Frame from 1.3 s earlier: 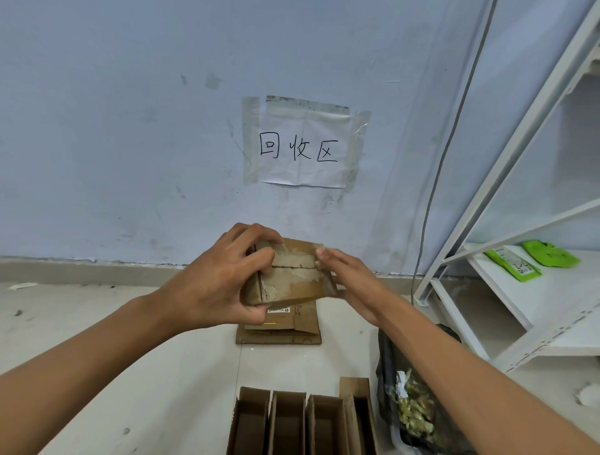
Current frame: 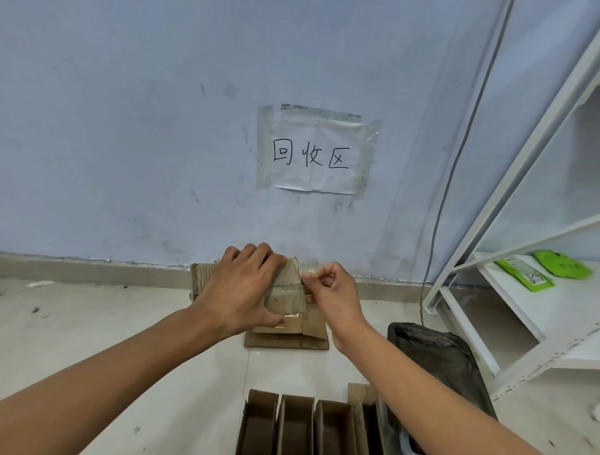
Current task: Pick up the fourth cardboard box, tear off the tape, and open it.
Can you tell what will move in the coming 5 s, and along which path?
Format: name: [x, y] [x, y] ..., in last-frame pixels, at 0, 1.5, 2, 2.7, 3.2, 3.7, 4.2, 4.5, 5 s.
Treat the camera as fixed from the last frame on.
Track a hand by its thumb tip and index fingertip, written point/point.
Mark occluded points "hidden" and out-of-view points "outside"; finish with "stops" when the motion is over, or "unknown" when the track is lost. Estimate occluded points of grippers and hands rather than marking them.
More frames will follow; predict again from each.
small cardboard box with torn surface: [251, 286] [279, 263] [307, 263] [326, 266] [370, 300] [363, 337] [353, 338] [347, 318] [301, 308]
strip of clear tape: [306, 275] [332, 265] [363, 265] [389, 262] [433, 314] [425, 404] [424, 397] hidden hidden
left hand: [285, 323]/[280, 264] [304, 298]/[303, 230] [330, 304]/[338, 235] [348, 306]/[356, 238] [391, 333]/[403, 282] [380, 364]/[384, 321] [373, 368]/[374, 323] [379, 331]/[365, 286] [300, 275]/[285, 252]
right hand: [306, 273]/[312, 278] [340, 255]/[344, 257] [367, 265]/[365, 257] [391, 260]/[388, 264] [442, 315]/[433, 315] [432, 400]/[430, 401] [431, 399]/[429, 408] [395, 322]/[390, 328] [320, 266]/[329, 260]

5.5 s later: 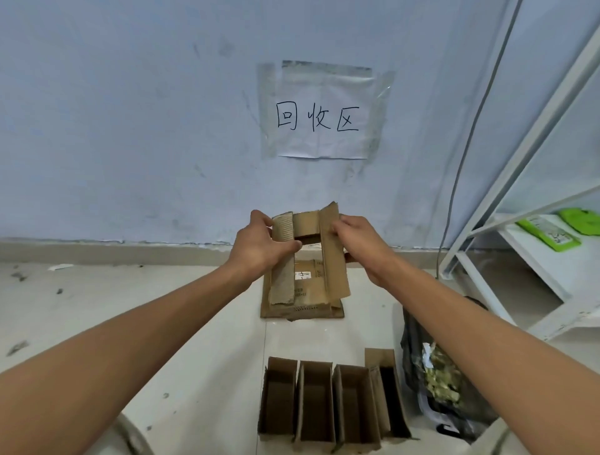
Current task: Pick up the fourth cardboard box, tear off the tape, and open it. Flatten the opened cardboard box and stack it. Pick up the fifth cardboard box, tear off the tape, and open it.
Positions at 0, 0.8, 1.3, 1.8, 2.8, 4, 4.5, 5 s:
small cardboard box with torn surface: [307, 263] [326, 264] [328, 253] [331, 235] [305, 248] [313, 297] stops
small cardboard box with printed edge: [279, 398] [279, 398] [279, 398] [279, 398] [279, 398] [278, 396] [280, 310] [337, 324]
left hand: [300, 240]/[273, 225] [299, 242]/[298, 248] [293, 267]/[286, 257] [271, 239]/[274, 212] [276, 273]/[267, 278] [270, 389]/[259, 391] [263, 304]/[263, 309] [288, 203]/[289, 225]
right hand: [335, 229]/[320, 235] [350, 231]/[356, 245] [361, 228]/[367, 246] [367, 243]/[372, 256] [329, 285]/[338, 274] [320, 339]/[320, 332] [309, 310]/[312, 300] [358, 318]/[345, 270]

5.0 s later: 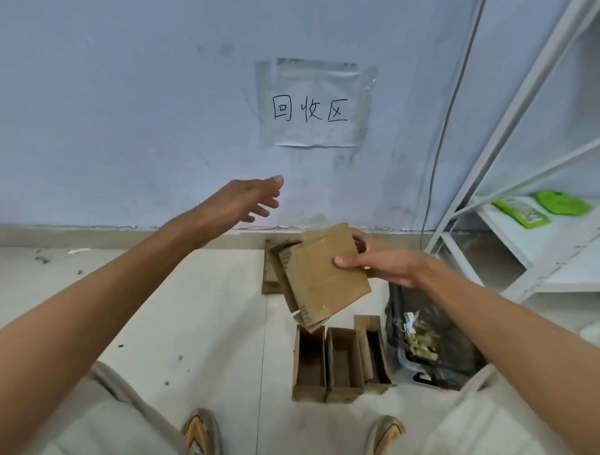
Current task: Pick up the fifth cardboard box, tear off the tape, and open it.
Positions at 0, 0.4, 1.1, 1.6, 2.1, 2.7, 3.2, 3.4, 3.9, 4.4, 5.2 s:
small cardboard box with printed edge: [322, 275] [306, 252] [307, 236] [301, 227] [298, 227] [299, 232] [296, 233] [299, 235] [307, 237] [304, 239] [306, 233]
strip of clear tape: hidden hidden hidden hidden hidden [328, 210] [321, 212] [323, 214] [319, 209] [321, 216] [316, 214]
left hand: [280, 176]/[283, 197] [303, 259]/[300, 223] [304, 254]/[301, 215] [304, 245]/[293, 208] [304, 247]/[288, 211] [302, 246]/[285, 213] [298, 247]/[283, 215] [301, 251]/[287, 216] [314, 251]/[310, 204] [304, 259]/[309, 209] [306, 255]/[302, 225]
right hand: [336, 266]/[330, 235] [315, 257]/[325, 199] [313, 232]/[322, 214] [318, 211]/[327, 213] [307, 218]/[313, 222] [334, 208]/[333, 211] [327, 187]/[326, 204] [318, 211]/[327, 219] [326, 201]/[323, 211] [327, 213]/[320, 212] [323, 208]/[329, 214]

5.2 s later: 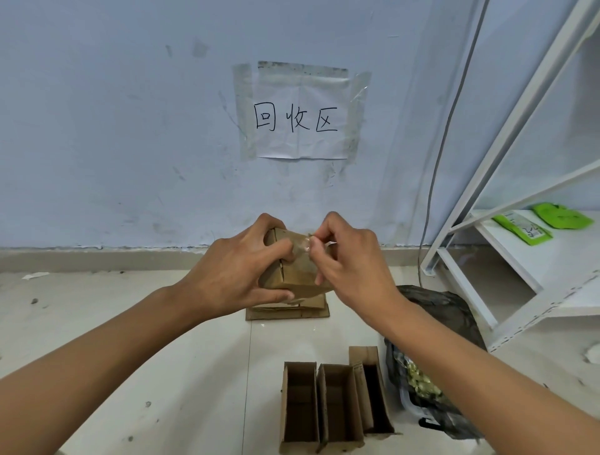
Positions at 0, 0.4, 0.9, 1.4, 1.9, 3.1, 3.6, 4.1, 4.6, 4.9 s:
small cardboard box with printed edge: [292, 265] [280, 261] [274, 263] [279, 263] [278, 259] [278, 273] [279, 271] [281, 276] [279, 278] [280, 272]
strip of clear tape: [304, 247] [289, 250] [283, 255] [288, 255] [296, 255] [295, 265] [289, 262] [302, 266] [287, 271] [300, 260]
left hand: [292, 298]/[286, 260] [277, 293]/[274, 255] [278, 299]/[271, 259] [279, 296]/[272, 260] [280, 292]/[271, 254] [283, 297]/[266, 261] [289, 293]/[273, 259] [290, 301]/[275, 264] [286, 302]/[277, 269] [286, 299]/[275, 262]
right hand: [313, 239]/[319, 247] [291, 248]/[287, 259] [278, 258]/[292, 246] [287, 251]/[302, 253] [298, 248]/[295, 257] [295, 269]/[304, 261] [281, 267]/[298, 247] [304, 260]/[313, 264] [279, 272]/[301, 269] [296, 255]/[301, 269]

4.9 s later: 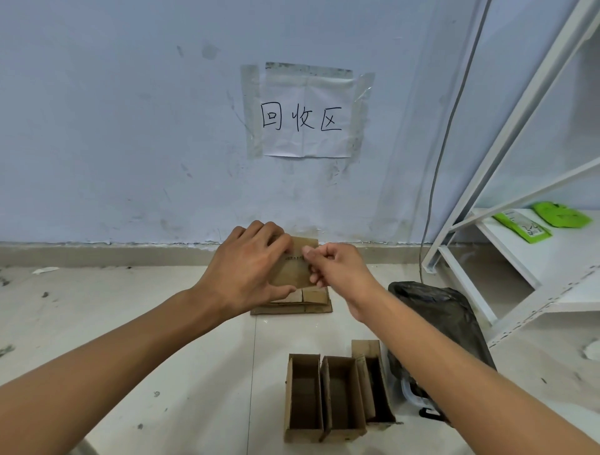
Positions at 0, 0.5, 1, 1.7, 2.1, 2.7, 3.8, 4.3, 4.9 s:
small cardboard box with printed edge: [289, 264] [294, 269] [292, 268] [302, 289] [303, 284] [308, 279] [402, 302] [378, 305] [367, 306]
strip of clear tape: [307, 252] [317, 257] [316, 261] [322, 274] [324, 269] [329, 274] [434, 293] [428, 357] hidden
left hand: [294, 289]/[283, 254] [298, 294]/[287, 258] [294, 295]/[286, 258] [297, 313]/[313, 253] [297, 307]/[307, 246] [301, 300]/[316, 241] [400, 313]/[416, 264] [375, 320]/[387, 280] [374, 314]/[375, 271]
right hand: [304, 248]/[308, 261] [319, 253]/[334, 258] [316, 263]/[318, 264] [323, 270]/[325, 274] [327, 258]/[337, 264] [329, 264]/[327, 270] [441, 287]/[431, 299] [435, 361]/[429, 357] [429, 339]/[425, 336]

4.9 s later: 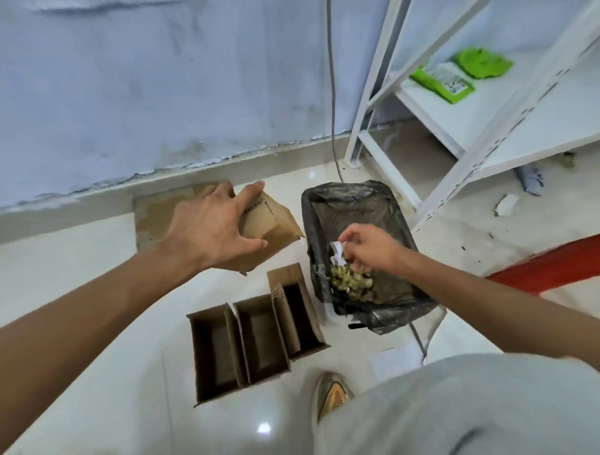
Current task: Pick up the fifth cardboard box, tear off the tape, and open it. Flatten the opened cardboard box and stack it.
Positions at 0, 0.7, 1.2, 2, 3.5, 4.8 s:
small cardboard box with printed edge: [256, 233] outside outside [68, 173] [164, 202] [158, 204]
left hand: [267, 241]/[260, 181] outside outside [41, 226]/[48, 203] [143, 214]/[132, 227] [168, 336]/[168, 352]
right hand: [347, 247]/[342, 244] outside/[54, 122] [104, 144]/[75, 43] [137, 92]/[154, 127] [209, 203]/[218, 200] [235, 282]/[232, 287]

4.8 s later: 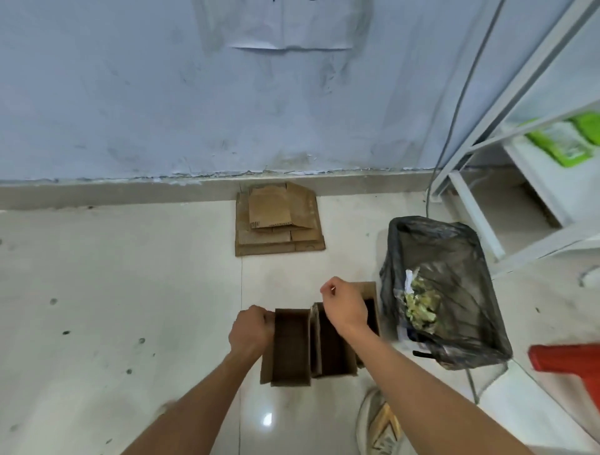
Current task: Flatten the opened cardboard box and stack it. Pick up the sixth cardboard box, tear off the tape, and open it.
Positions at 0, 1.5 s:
small brown cardboard box: [289, 346] [276, 242]
left hand: [267, 316]/[268, 330] [279, 233]/[261, 180]
right hand: [327, 287]/[323, 291] [274, 241]/[279, 173]

